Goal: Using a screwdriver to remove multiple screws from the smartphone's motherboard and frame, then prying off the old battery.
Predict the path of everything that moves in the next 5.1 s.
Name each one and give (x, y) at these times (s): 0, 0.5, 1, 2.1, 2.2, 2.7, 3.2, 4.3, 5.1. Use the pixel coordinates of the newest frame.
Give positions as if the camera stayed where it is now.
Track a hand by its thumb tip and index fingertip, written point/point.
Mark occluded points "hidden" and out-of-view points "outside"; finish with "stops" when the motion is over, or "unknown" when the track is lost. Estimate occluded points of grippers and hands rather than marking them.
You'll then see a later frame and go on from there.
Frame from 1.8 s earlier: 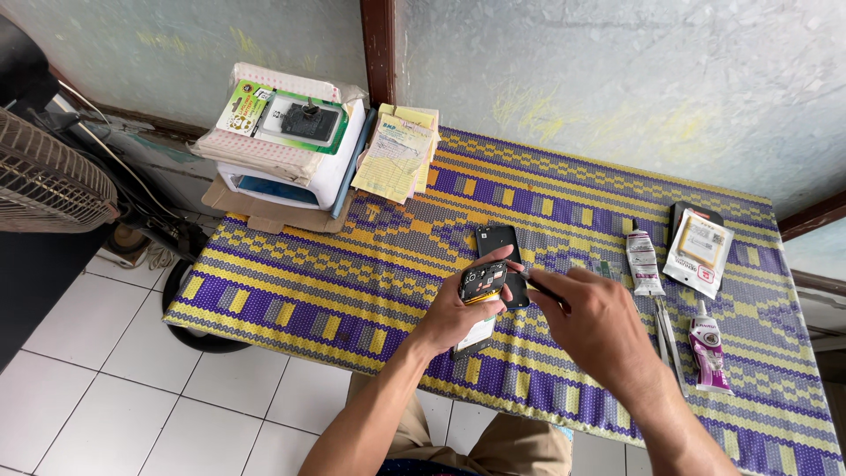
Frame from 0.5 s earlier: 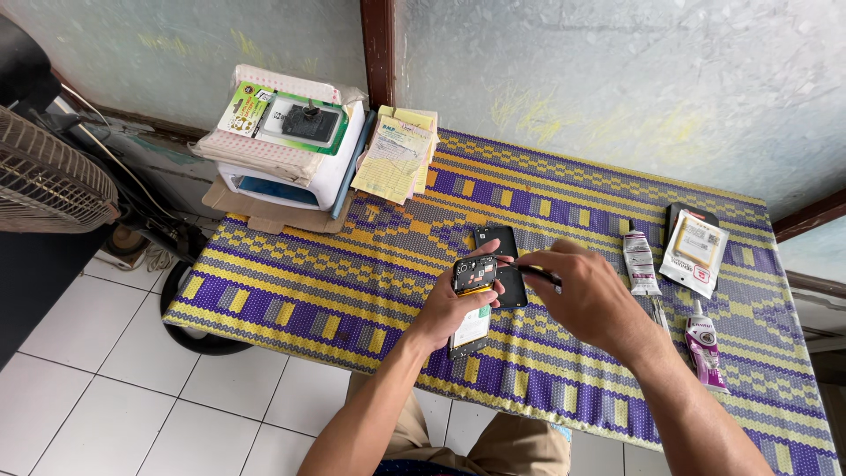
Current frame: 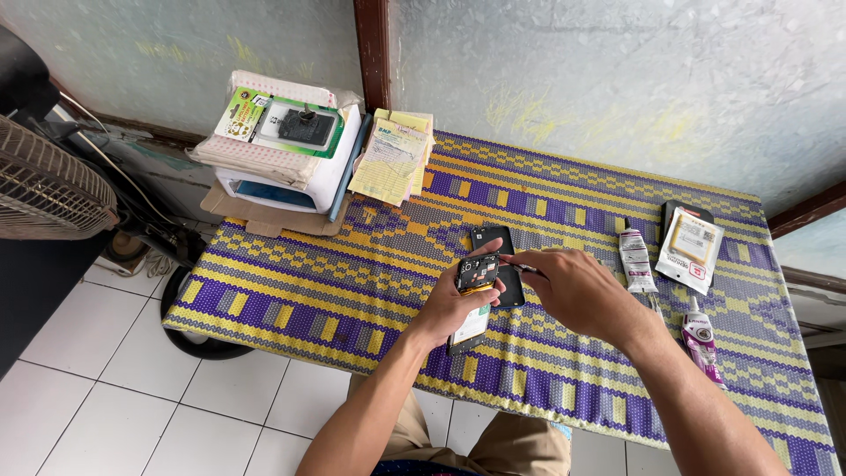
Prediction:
black precision screwdriver: (527, 268) (525, 266) (536, 263) (516, 286) (515, 285) (518, 285) (527, 274) (522, 263) (522, 261)
left hand: (498, 303)/(496, 253) (503, 302)/(502, 248) (487, 294)/(485, 243) (488, 275)/(488, 248) (488, 274)/(489, 248) (489, 275)/(489, 248) (497, 279)/(500, 251) (505, 285)/(504, 252) (504, 284)/(504, 252)
right hand: (528, 281)/(512, 268) (520, 280)/(504, 265) (524, 270)/(508, 254) (513, 303)/(510, 276) (513, 302)/(510, 276) (516, 299)/(509, 272) (523, 282)/(517, 273) (535, 271)/(525, 269) (531, 272)/(516, 264)

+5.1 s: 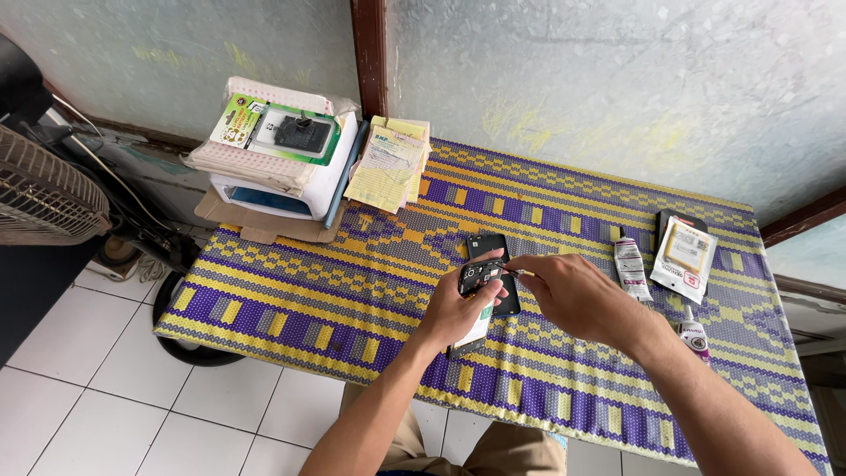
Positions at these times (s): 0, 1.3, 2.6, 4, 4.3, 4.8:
opened smartphone with white battery: (475, 308) (448, 305) (471, 312) (485, 319) stops
black precision screwdriver: (517, 271) (520, 252) (510, 296) (514, 282) (516, 274) (516, 268)
black motherboard cover plate: (481, 275) (446, 267) (475, 272) (492, 281) stops
left hand: (499, 293)/(500, 261) (468, 283)/(467, 252) (496, 267)/(501, 264) (515, 301)/(519, 278) (510, 308)/(514, 270) (520, 310)/(519, 278)
right hand: (525, 282)/(511, 274) (511, 260)/(506, 258) (507, 304)/(493, 285) (520, 290)/(514, 294) (515, 286)/(514, 284) (512, 267)/(518, 283)

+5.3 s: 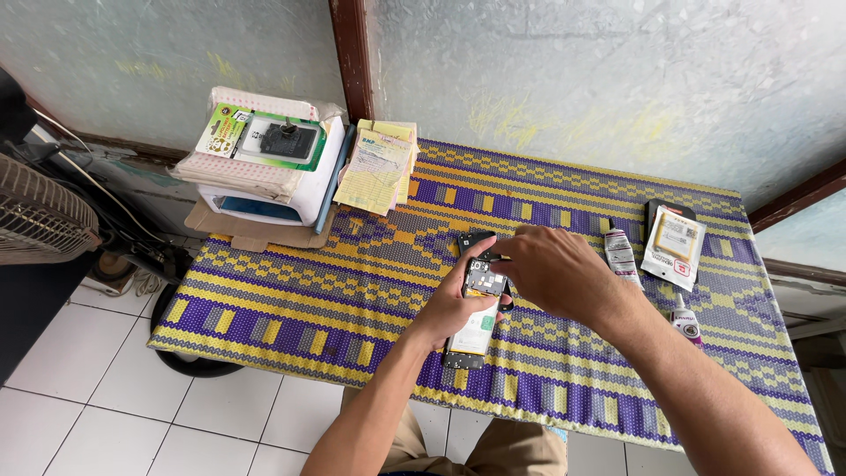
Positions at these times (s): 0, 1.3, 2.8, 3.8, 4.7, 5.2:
opened smartphone with white battery: (475, 315) (476, 310) (456, 301) (476, 308) (472, 312) (474, 316)
black precision screwdriver: (501, 259) (513, 268) (553, 246) (559, 259) stops
black motherboard cover plate: (485, 278) (486, 273) (453, 263) (479, 267) stops
left hand: (497, 310)/(497, 243) (497, 301)/(500, 245) (477, 297)/(474, 252) (493, 310)/(486, 247) (486, 291)/(492, 256) (495, 288)/(501, 261)
right hand: (500, 269)/(499, 268) (502, 280)/(479, 259) (560, 268)/(559, 253) (514, 288)/(503, 284) (512, 305)/(498, 290) (519, 287)/(501, 274)

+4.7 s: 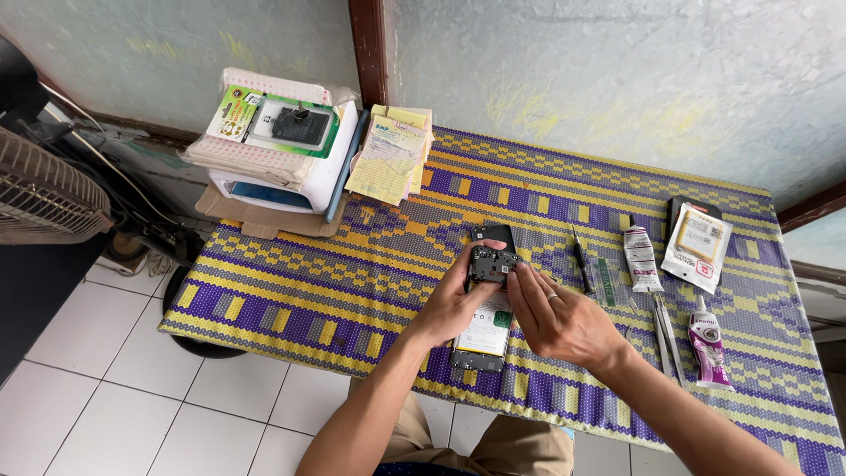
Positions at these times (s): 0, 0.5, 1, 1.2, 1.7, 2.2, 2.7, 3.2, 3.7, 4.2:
opened smartphone with white battery: (485, 312) (487, 316) (481, 319) (480, 320) (482, 321) (482, 324) (434, 299) (432, 301) (457, 300) (513, 304)
black motherboard cover plate: (493, 264) (497, 263) (508, 251) (511, 252) (520, 253) (520, 252) (540, 221) (482, 233) stops
left hand: (501, 290)/(509, 255) (511, 288)/(517, 260) (499, 290)/(506, 263) (505, 299)/(517, 268) (510, 305)/(519, 262) (507, 303)/(520, 262) (441, 276)/(447, 244) (440, 276)/(447, 245) (458, 265)/(476, 246) (493, 277)/(536, 285)
right hand: (528, 306)/(513, 290) (535, 286)/(517, 272) (519, 270)/(515, 256) (521, 270)/(515, 259) (512, 279)/(511, 262) (514, 275)/(515, 261) (551, 230)/(549, 226) (490, 241)/(496, 240) (516, 260)/(513, 264) (528, 349)/(520, 347)

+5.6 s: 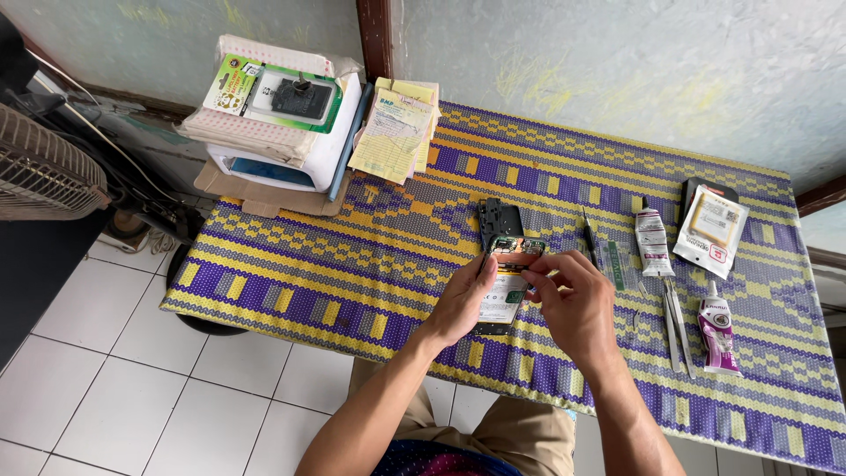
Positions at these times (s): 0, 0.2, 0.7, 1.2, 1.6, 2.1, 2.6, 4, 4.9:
opened smartphone with white battery: (505, 286) (502, 285) (502, 282) (509, 263) (514, 296) (509, 273) (508, 271) (503, 273) (511, 273)
left hand: (500, 264)/(529, 257) (504, 265)/(530, 254) (497, 265)/(517, 265) (431, 246)/(496, 245) (488, 264)/(544, 282) (475, 252)/(536, 260) (477, 265)/(531, 254) (477, 260)/(527, 260) (484, 267)/(534, 257)
right hand: (532, 277)/(533, 272) (530, 276)/(533, 273) (533, 281)/(537, 270) (558, 277)/(548, 279) (536, 258)/(539, 232) (496, 297)/(502, 287) (498, 299)/(506, 284) (503, 292)/(496, 299) (491, 304)/(496, 317)

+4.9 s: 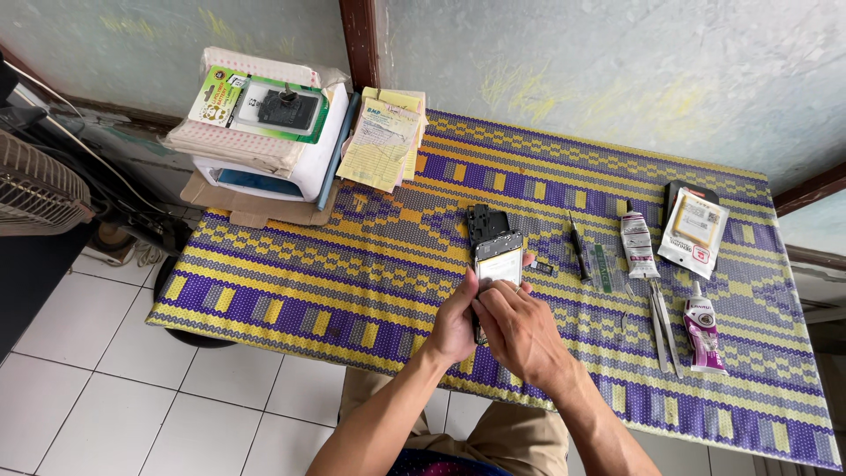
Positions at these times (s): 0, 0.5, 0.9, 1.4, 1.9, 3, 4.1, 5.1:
opened smartphone with white battery: (498, 280) (486, 271) (484, 270) (475, 265) (485, 272) (491, 279) (495, 282) (500, 295)
left hand: (471, 276)/(520, 264) (468, 273)/(494, 242) (467, 276)/(479, 236) (459, 273)/(481, 242) (448, 265)/(516, 256) (505, 317)/(498, 243) (511, 311)/(504, 240) (511, 333)/(520, 277)
right hand: (479, 312)/(485, 324) (478, 309)/(490, 311) (481, 302)/(487, 306) (468, 309)/(487, 283) (479, 281)/(478, 278) (499, 291)/(493, 291) (497, 293)/(492, 299) (489, 285)/(505, 290)

